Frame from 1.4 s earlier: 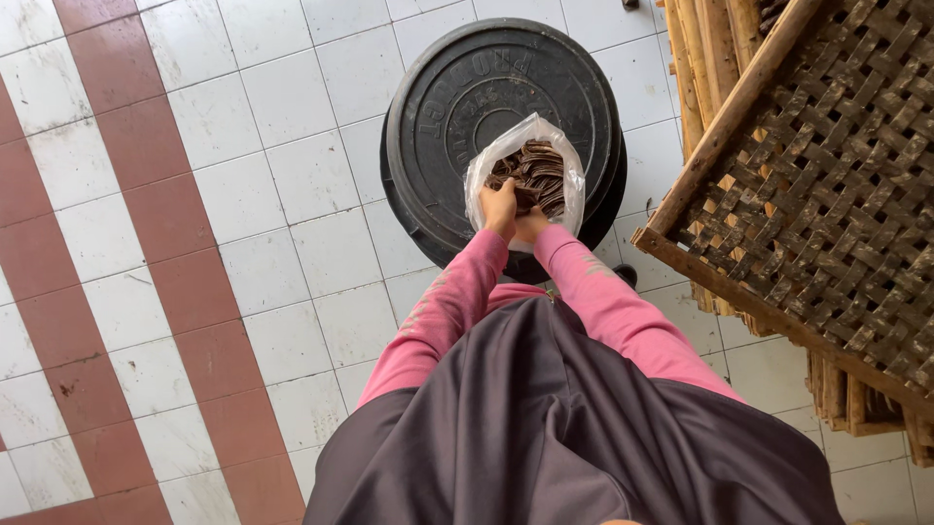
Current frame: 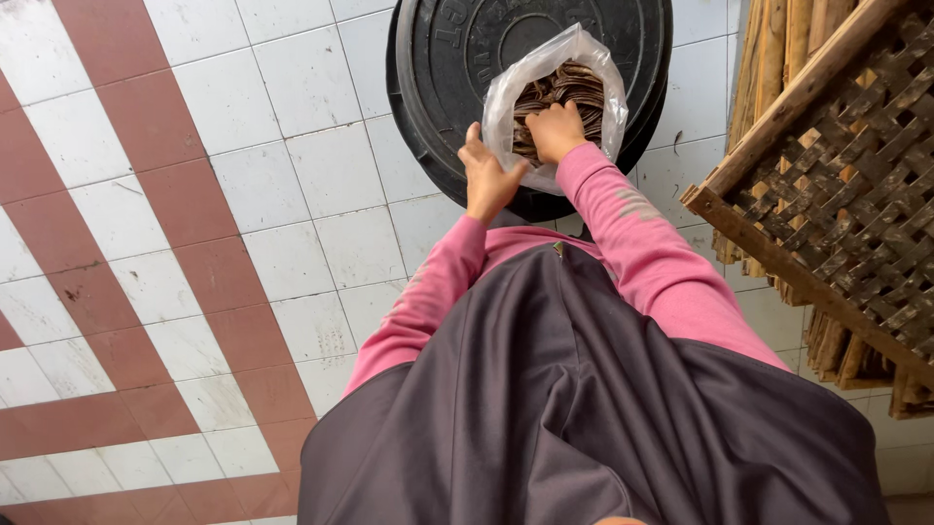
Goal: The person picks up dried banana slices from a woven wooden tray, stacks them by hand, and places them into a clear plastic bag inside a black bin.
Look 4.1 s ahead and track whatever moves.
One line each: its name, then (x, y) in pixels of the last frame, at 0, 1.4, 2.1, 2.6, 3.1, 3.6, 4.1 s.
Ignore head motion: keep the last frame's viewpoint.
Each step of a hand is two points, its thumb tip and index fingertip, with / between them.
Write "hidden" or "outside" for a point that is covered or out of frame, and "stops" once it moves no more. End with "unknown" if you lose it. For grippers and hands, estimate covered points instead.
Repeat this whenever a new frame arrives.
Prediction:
clear plastic bag: (555, 111) (566, 114) (566, 118) (571, 141) (524, 95) stops
left hand: (521, 157)/(470, 115) (511, 125)/(496, 85) (511, 132)/(500, 92) (557, 123)/(534, 87) (923, 199)/outside outside outside
right hand: (541, 151)/(535, 131) (528, 144)/(530, 130) (528, 134)/(527, 129) (538, 135)/(536, 133) outside outside outside

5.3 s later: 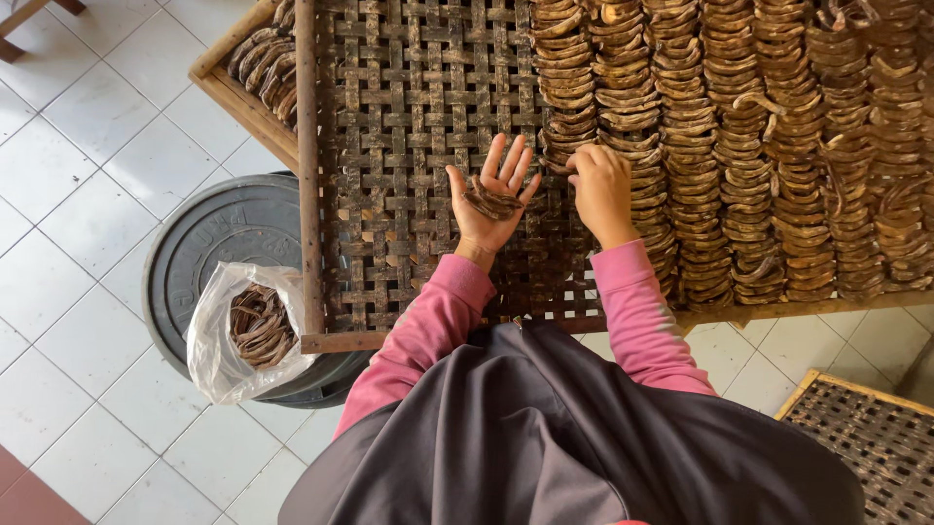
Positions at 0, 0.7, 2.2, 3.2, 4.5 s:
left hand: (445, 163)/(503, 133) (454, 162)/(509, 136) (446, 166)/(501, 139) (438, 174)/(488, 143) (438, 179)/(483, 149)
right hand: (569, 177)/(571, 162) (564, 180)/(569, 167) (556, 156)/(554, 143) (537, 174)/(552, 162) (541, 163)/(548, 150)

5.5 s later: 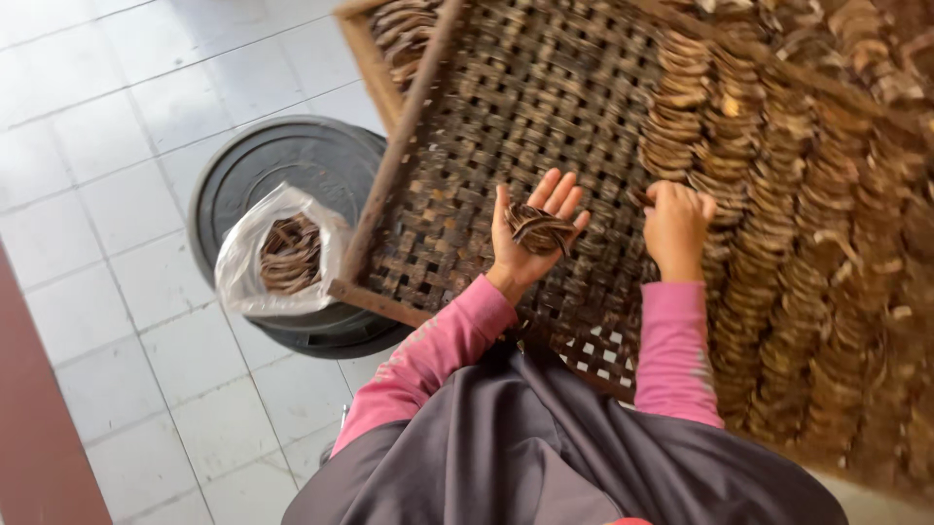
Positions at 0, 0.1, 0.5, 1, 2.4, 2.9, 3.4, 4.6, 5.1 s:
clear plastic bag: (283, 251) (283, 251) (283, 251) (283, 251) (275, 256) (258, 263) (247, 258) (259, 275) (259, 275)
stack of dried banana slices: (537, 229) (517, 233) (342, 267) (98, 348) (283, 273) hidden hidden hidden hidden
few dried banana slices: (641, 198) (646, 198) (556, 181) (249, 258) hidden hidden hidden hidden hidden
left hand: (498, 183)/(556, 166) (472, 190)/(529, 169) (284, 240)/(325, 200) (34, 344)/(64, 298) (230, 266)/(201, 236) (218, 273)/(209, 239) (239, 287)/(232, 254) (350, 248)/(340, 212) (561, 224)/(565, 204)
right hand: (646, 205)/(652, 192) (647, 206)/(657, 191) (550, 200)/(556, 184) (248, 267)/(249, 260) (280, 275)/(280, 251) (266, 279)/(273, 264) (273, 279)/(279, 269) (482, 265)/(484, 256) (636, 178)/(640, 159)

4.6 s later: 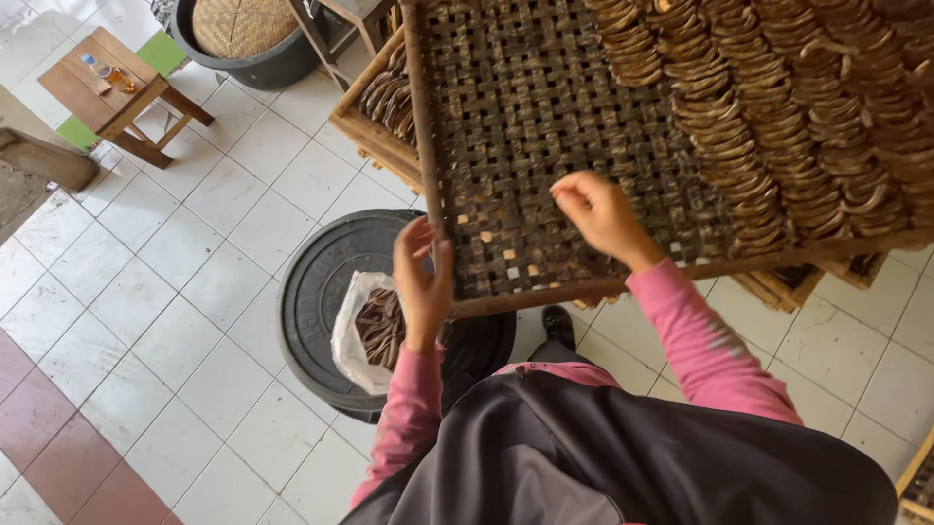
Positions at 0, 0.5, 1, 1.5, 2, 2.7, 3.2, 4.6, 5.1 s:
stack of dried banana slices: hidden hidden (609, 92) (585, 102) (572, 124) (567, 130) (560, 138) (564, 144) (565, 147)
left hand: (445, 245)/(423, 220) (595, 141)/(587, 125) (590, 134)/(583, 124) (568, 122)/(556, 109) (565, 120)/(564, 113) (547, 117)/(560, 105) (530, 121)/(558, 106) (512, 133)/(557, 107) (517, 133)/(557, 108)
right hand: (558, 197)/(555, 191) (629, 76)/(623, 59) (620, 102)/(619, 84) (591, 115)/(582, 109) (585, 115)/(580, 116) (574, 133)/(575, 126) (625, 78)/(617, 73) (604, 76)/(600, 73) (619, 91)/(617, 79)

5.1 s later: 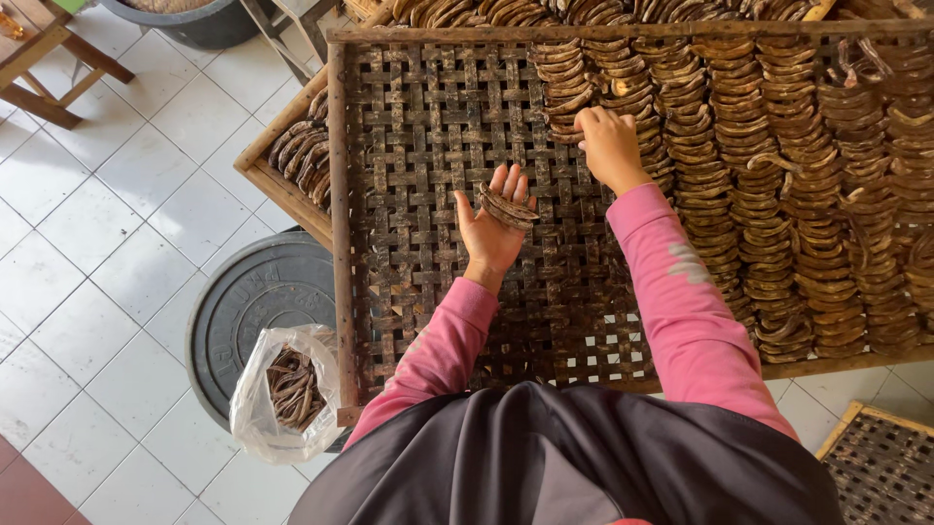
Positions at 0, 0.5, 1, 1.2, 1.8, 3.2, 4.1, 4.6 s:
clear plastic bag: (287, 392) (287, 392) (287, 392) (287, 392) (287, 392) (287, 392) (174, 454) (122, 468)
stack of dried banana slices: (508, 209) (510, 206) (512, 202) (514, 202) (506, 203) (295, 306) (143, 470) (185, 458)
left hand: (455, 191)/(503, 164) (456, 188)/(505, 163) (457, 186)/(506, 164) (459, 187)/(509, 164) (454, 189)/(500, 163) (288, 298)/(286, 288) (120, 474)/(121, 463) (168, 450)/(169, 434)
right hand: (581, 140)/(579, 126) (574, 151)/(577, 137) (518, 184)/(513, 179) (518, 187)/(516, 179) (576, 122)/(576, 113) (299, 314)/(277, 301) (236, 369)/(235, 365) (284, 344)/(290, 344)

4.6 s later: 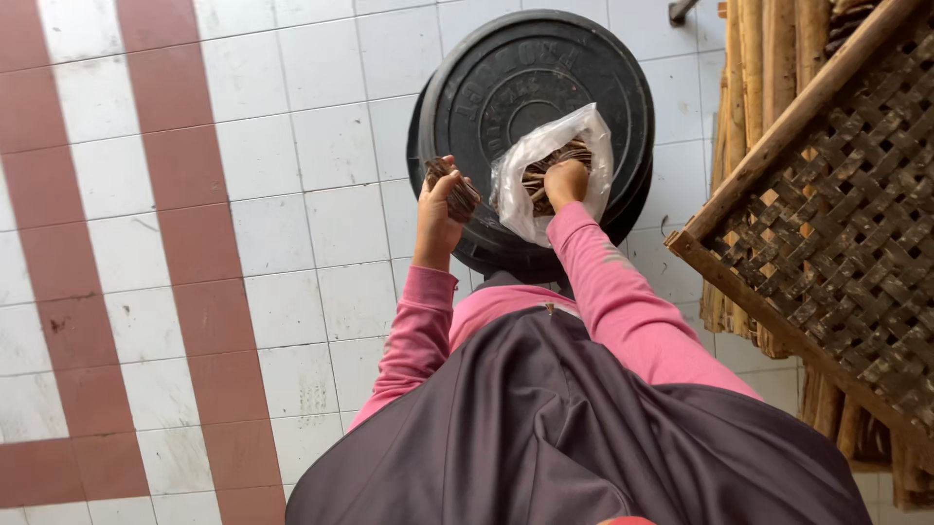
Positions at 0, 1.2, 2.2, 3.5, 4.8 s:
clear plastic bag: (552, 172) (552, 172) (598, 198) (587, 201) (555, 176)
stack of dried banana slices: (452, 190) (567, 166) (585, 193) hidden hidden
left hand: (454, 170)/(451, 153) (587, 177)/(583, 161) (568, 190)/(555, 133) (556, 182)/(553, 145) (888, 265)/(923, 225)
right hand: (555, 160)/(553, 163) (607, 170)/(580, 166) (575, 184)/(580, 173) (541, 227)/(542, 193) (924, 250)/(922, 235)

